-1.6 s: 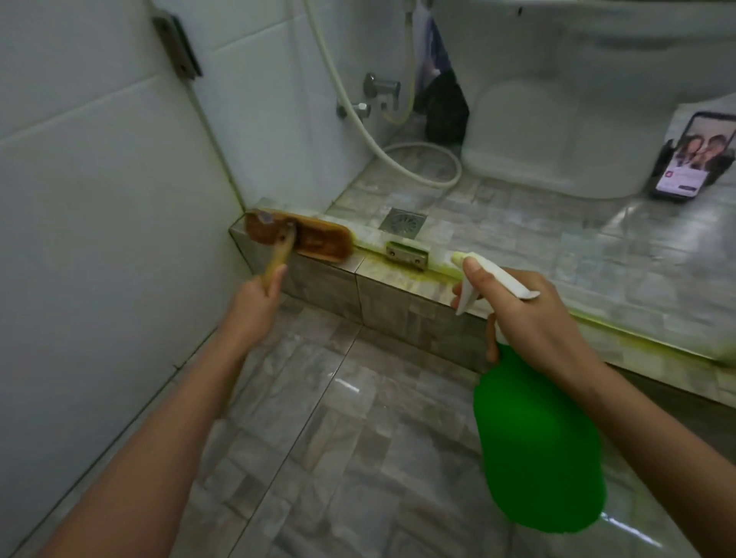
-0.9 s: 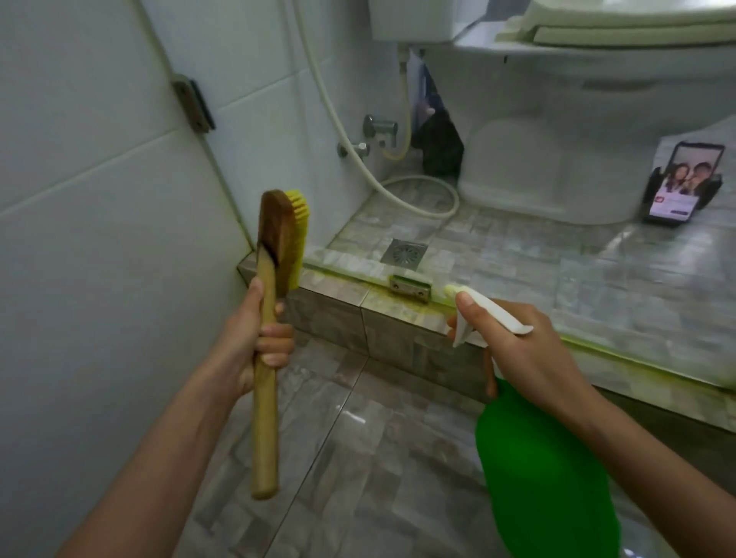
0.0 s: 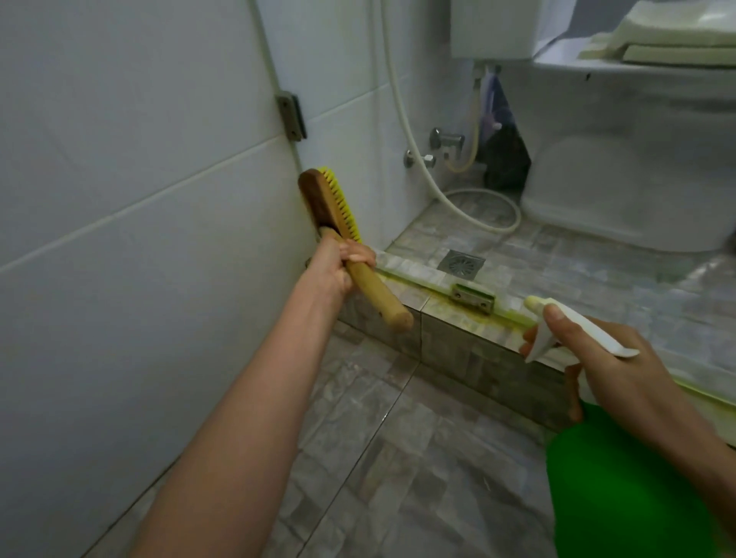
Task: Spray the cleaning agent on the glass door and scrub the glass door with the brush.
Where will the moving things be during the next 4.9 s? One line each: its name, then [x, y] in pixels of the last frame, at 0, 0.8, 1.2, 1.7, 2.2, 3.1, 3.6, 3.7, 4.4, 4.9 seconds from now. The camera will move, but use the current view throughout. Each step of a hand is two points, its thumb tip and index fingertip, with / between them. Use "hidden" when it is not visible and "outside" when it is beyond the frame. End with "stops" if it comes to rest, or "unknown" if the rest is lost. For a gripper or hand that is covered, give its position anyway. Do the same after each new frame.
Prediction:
wooden scrub brush with yellow bristles: [330, 224] [347, 230] [434, 266] [563, 357] [660, 383] outside outside outside hidden hidden
green spray bottle with white trigger: [621, 477] [719, 513] outside outside outside hidden hidden hidden hidden hidden
left hand: [341, 221]/[346, 242] [347, 227]/[372, 255] [428, 262]/[470, 295] [559, 393]/[541, 404] [673, 436]/[626, 418] outside outside/[694, 30] unknown
right hand: [551, 297]/[527, 353] [644, 294]/[599, 349] outside outside outside unknown

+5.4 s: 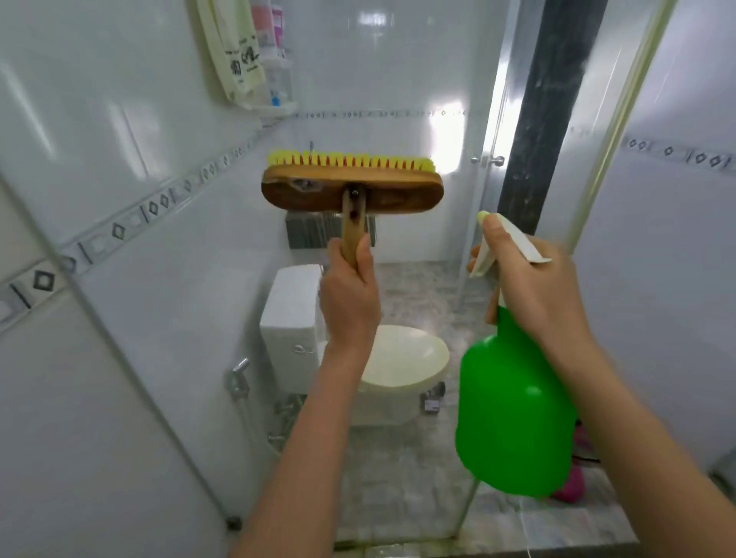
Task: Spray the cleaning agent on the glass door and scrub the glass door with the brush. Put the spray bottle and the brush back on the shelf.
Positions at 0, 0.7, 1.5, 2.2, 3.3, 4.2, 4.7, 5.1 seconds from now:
wooden scrub brush with yellow bristles: [354, 196] [472, 307] [376, 185] outside hidden hidden hidden hidden
green spray bottle with white trigger: [515, 391] [631, 387] [616, 354] [595, 484] hidden hidden hidden hidden
left hand: [363, 243]/[359, 254] [475, 339]/[453, 347] [386, 225]/[400, 259] outside unknown
right hand: [490, 216]/[479, 271] [613, 206]/[577, 263] [567, 207]/[538, 258] [508, 393]/[499, 425] unknown

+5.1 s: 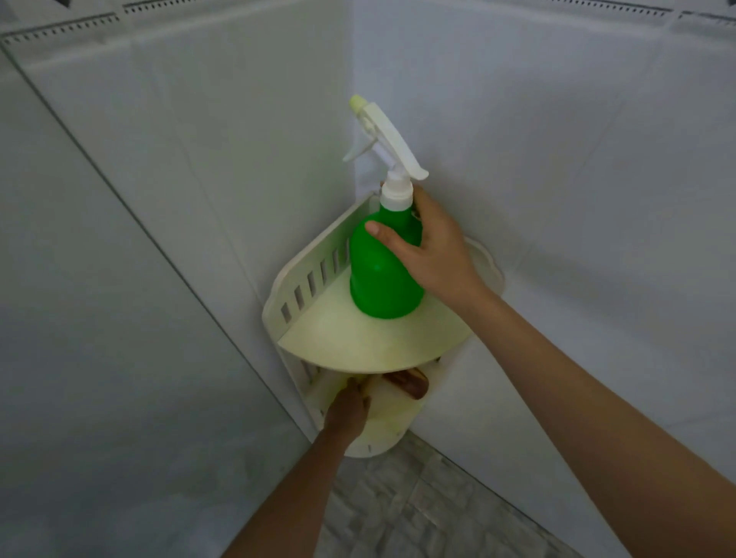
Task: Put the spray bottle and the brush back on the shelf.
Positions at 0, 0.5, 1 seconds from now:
right hand: [369, 225]/[380, 204] [384, 232]/[391, 213] [389, 234]/[391, 211]

